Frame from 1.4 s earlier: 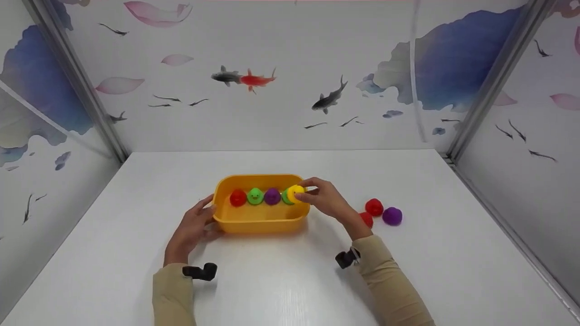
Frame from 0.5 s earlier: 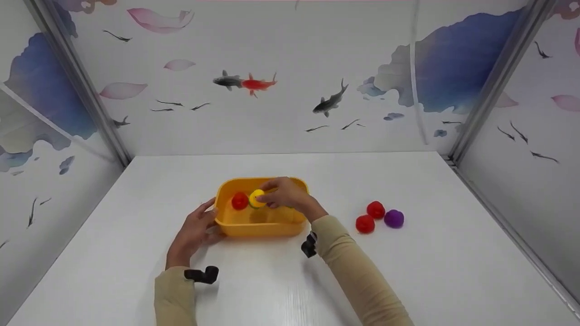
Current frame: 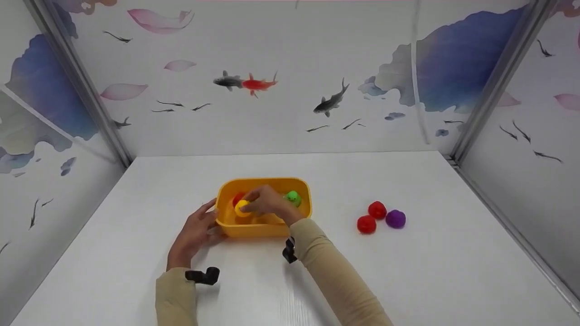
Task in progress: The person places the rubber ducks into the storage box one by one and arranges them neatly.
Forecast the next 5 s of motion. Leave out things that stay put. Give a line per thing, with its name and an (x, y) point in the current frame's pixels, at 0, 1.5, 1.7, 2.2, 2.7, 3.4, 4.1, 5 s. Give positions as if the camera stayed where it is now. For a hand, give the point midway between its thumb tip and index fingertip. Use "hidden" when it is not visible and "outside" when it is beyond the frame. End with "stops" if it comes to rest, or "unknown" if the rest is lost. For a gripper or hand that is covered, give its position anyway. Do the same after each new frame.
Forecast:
right hand: (247, 207) (255, 207) (268, 202) (305, 194) (336, 186) (390, 183) (382, 202) (380, 202)

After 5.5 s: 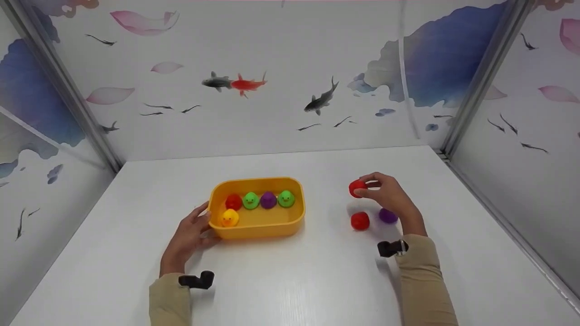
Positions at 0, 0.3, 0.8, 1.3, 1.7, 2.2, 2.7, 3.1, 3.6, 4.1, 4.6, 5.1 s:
red rubber duck: (358, 188) (346, 186) (318, 193) (290, 196) (276, 199) (260, 205) (254, 212) (249, 217) stops
right hand: (361, 188) (349, 185) (319, 192) (292, 196) (277, 199) (261, 204) (256, 208) (251, 214) (253, 211) (278, 218) (314, 198) (353, 195)

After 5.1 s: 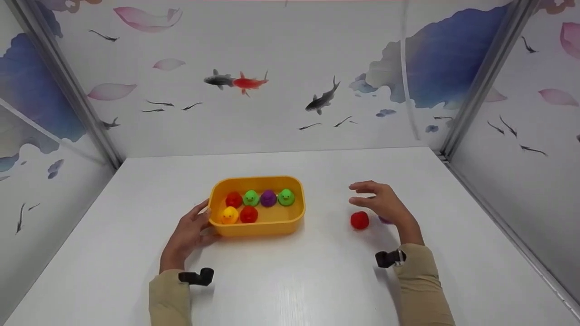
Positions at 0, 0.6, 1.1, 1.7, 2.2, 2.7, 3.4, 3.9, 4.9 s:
red rubber duck: (360, 220) (360, 220) (359, 219) (354, 209) (340, 194) (325, 191) (295, 182) (271, 193) (270, 211)
right hand: (353, 195) (362, 210) (361, 216) (356, 205) (345, 192) (330, 189) (299, 180) (276, 191) (271, 207)

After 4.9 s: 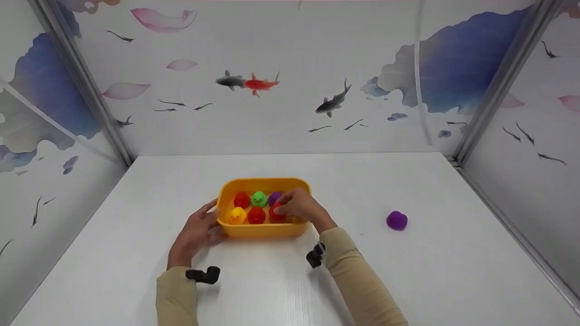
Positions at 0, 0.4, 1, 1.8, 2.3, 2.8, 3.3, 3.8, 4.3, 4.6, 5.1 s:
purple rubber duck: (397, 220) (397, 220) (397, 220) (397, 220) (397, 220) (397, 220) (397, 220) (397, 220) (396, 220) (396, 219) (385, 208)
right hand: (279, 209) (278, 210) (288, 202) (334, 199) (363, 193) (388, 197) (398, 207) (397, 212) (395, 216) (394, 216) (386, 206)

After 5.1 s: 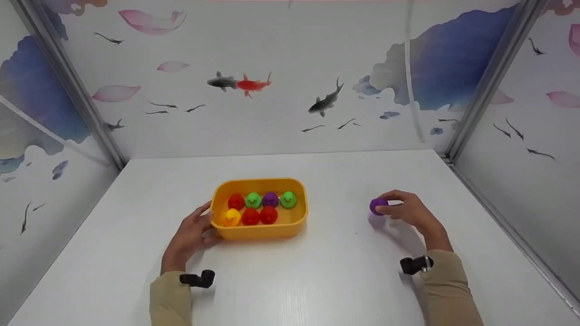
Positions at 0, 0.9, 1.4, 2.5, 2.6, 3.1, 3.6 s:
purple rubber duck: (379, 206) (349, 202) (327, 204) (288, 208) (287, 210) (287, 214) (287, 215)
right hand: (380, 205) (353, 200) (330, 202) (292, 206) stops

